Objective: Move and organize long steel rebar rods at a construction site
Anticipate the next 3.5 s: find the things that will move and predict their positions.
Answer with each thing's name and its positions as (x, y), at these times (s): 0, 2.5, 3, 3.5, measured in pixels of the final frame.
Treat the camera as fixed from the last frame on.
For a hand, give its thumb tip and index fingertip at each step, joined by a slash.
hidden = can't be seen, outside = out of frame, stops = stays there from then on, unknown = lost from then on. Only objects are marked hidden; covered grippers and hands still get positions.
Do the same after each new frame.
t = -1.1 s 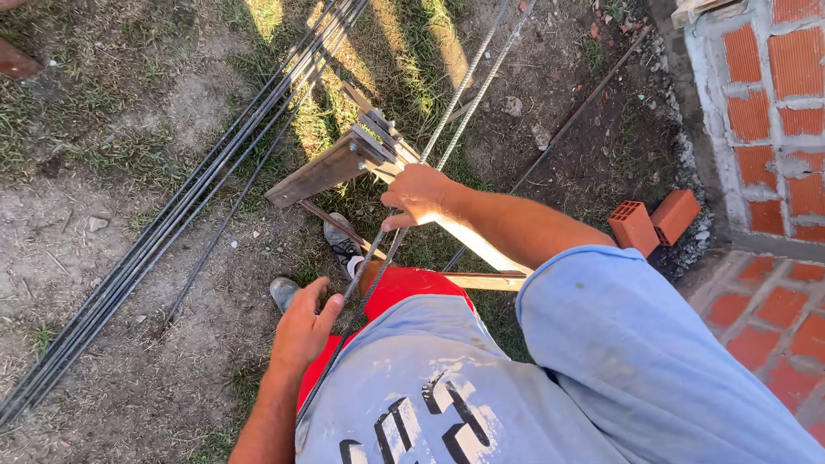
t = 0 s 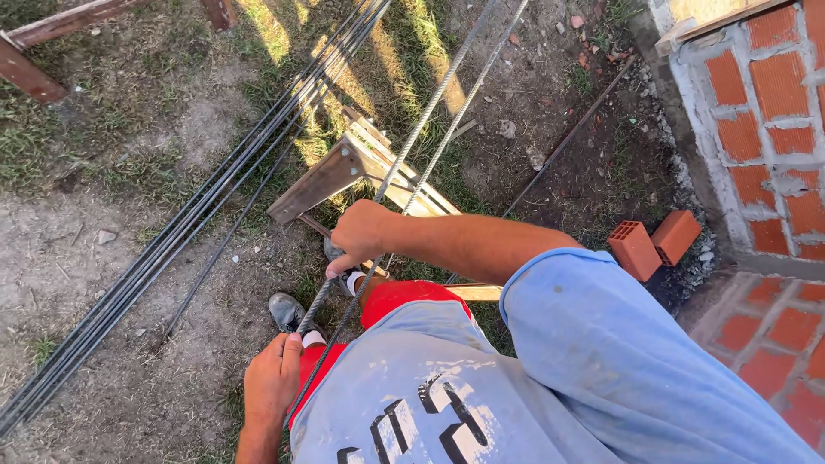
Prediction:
pair of long ribbed steel rebar rods: (384, 213) (255, 431) outside (252, 423)
right hand: (328, 278)/(362, 244) (281, 378)/(304, 354) (276, 379)/(292, 355) (272, 390)/(289, 366)

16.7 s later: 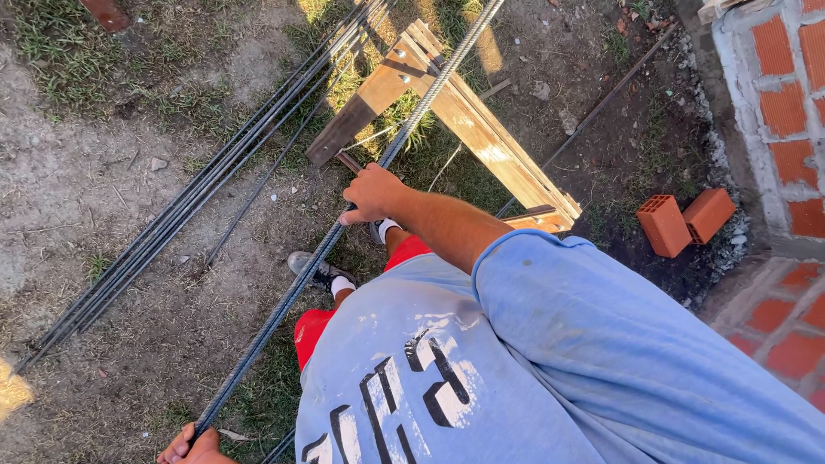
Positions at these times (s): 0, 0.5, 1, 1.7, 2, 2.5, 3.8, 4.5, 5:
pair of long ribbed steel rebar rods: (351, 214) (352, 215) (354, 213) (355, 212) (354, 211) (339, 231) (351, 216) (347, 222) (345, 222)

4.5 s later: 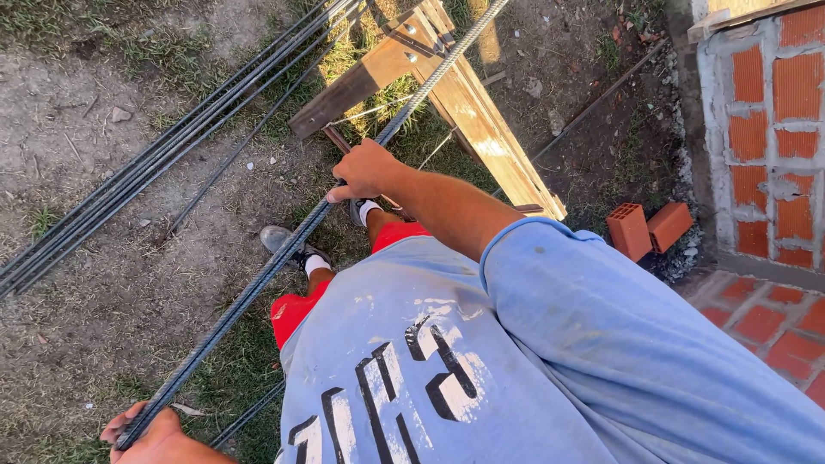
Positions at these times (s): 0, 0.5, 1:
left hand: (108, 448)/(112, 434) (111, 451)/(97, 424) (118, 456)/(110, 420)

